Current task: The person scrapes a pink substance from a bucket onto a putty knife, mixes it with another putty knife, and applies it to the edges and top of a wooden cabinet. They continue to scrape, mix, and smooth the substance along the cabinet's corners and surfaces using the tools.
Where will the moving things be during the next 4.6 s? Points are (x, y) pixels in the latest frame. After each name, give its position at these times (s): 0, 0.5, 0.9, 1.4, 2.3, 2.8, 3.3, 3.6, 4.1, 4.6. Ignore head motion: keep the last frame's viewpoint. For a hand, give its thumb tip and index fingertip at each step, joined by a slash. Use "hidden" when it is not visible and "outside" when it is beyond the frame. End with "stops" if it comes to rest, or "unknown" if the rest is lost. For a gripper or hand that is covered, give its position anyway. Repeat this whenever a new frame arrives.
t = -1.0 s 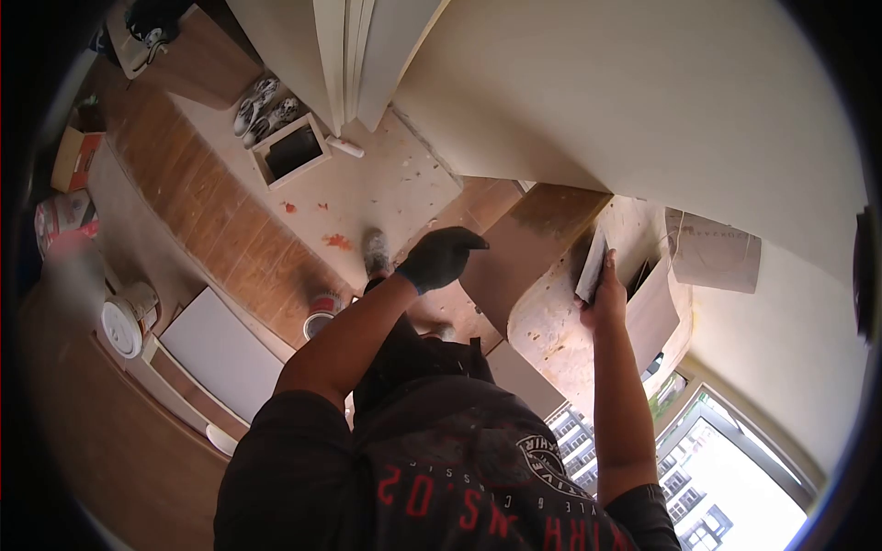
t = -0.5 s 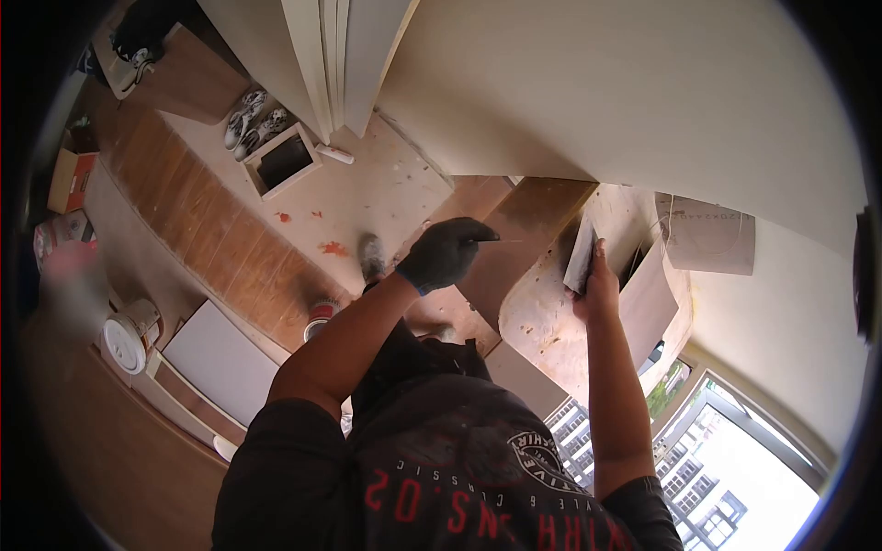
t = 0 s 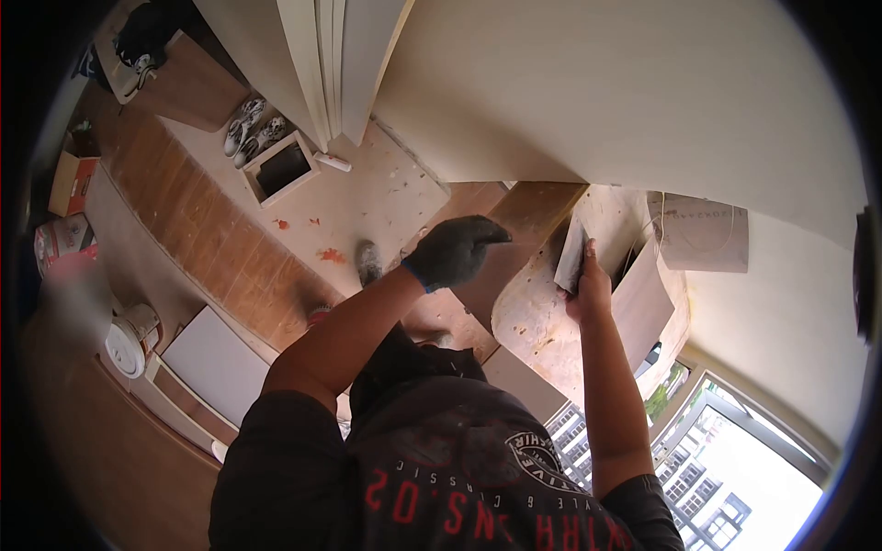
metal putty scraper blade: (571, 255) (569, 255) (544, 265) (554, 299) (567, 280) (565, 282) (563, 281) (563, 283) (587, 421) (616, 468)
metal putty scraper blade: (495, 244) (478, 287) (496, 257) (462, 298) (507, 253) (493, 266) (491, 282) (477, 254) (567, 458) (557, 484)
left hand: (484, 244)/(505, 238) (463, 282)/(478, 276) (492, 277)/(500, 248) (440, 290)/(472, 269) (489, 251)/(505, 247) (483, 260)/(500, 258) (478, 268)/(498, 266) (469, 268)/(480, 239) (544, 468)/(571, 463) (536, 491)/(562, 488)
right hand: (593, 238)/(572, 247) (590, 239)/(569, 247) (569, 259)/(552, 242) (584, 292)/(572, 265) (586, 281)/(581, 271) (585, 280)/(581, 273) (583, 279)/(580, 269) (587, 281)/(574, 269) (607, 416)/(594, 404) (632, 470)/(618, 460)

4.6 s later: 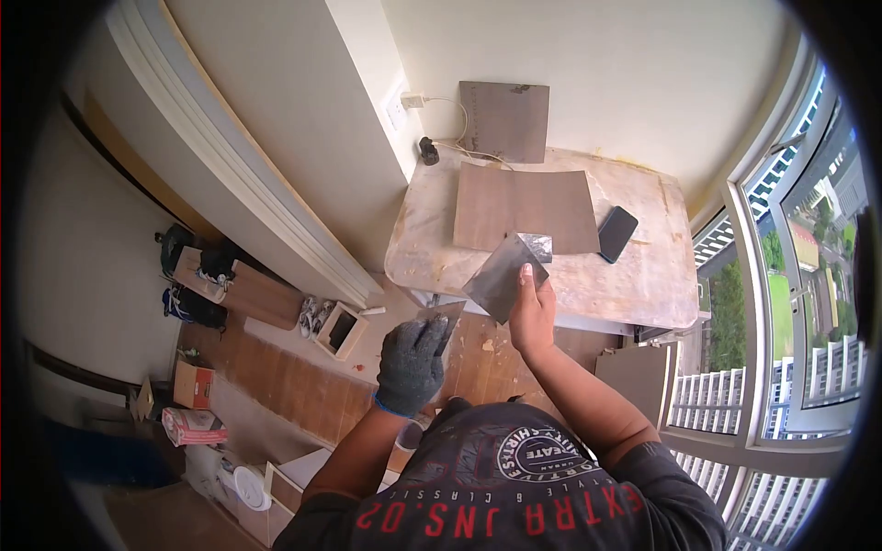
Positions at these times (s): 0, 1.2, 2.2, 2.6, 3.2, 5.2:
metal putty scraper blade: (503, 277) (369, 398) (371, 413) (378, 416) (413, 383) (338, 382)
metal putty scraper blade: (441, 326) (344, 358) (360, 377) (374, 380) (346, 386) (345, 394)
left hand: (434, 348)/(440, 324) (336, 339)/(372, 334) (356, 366)/(373, 354) (366, 373)/(382, 362) (341, 390)/(337, 371) (350, 408)/(344, 387)
right hand: (525, 264)/(512, 275) (365, 382)/(360, 382) (367, 393)/(360, 407) (380, 393)/(368, 406) (426, 372)/(420, 374) (338, 384)/(342, 379)

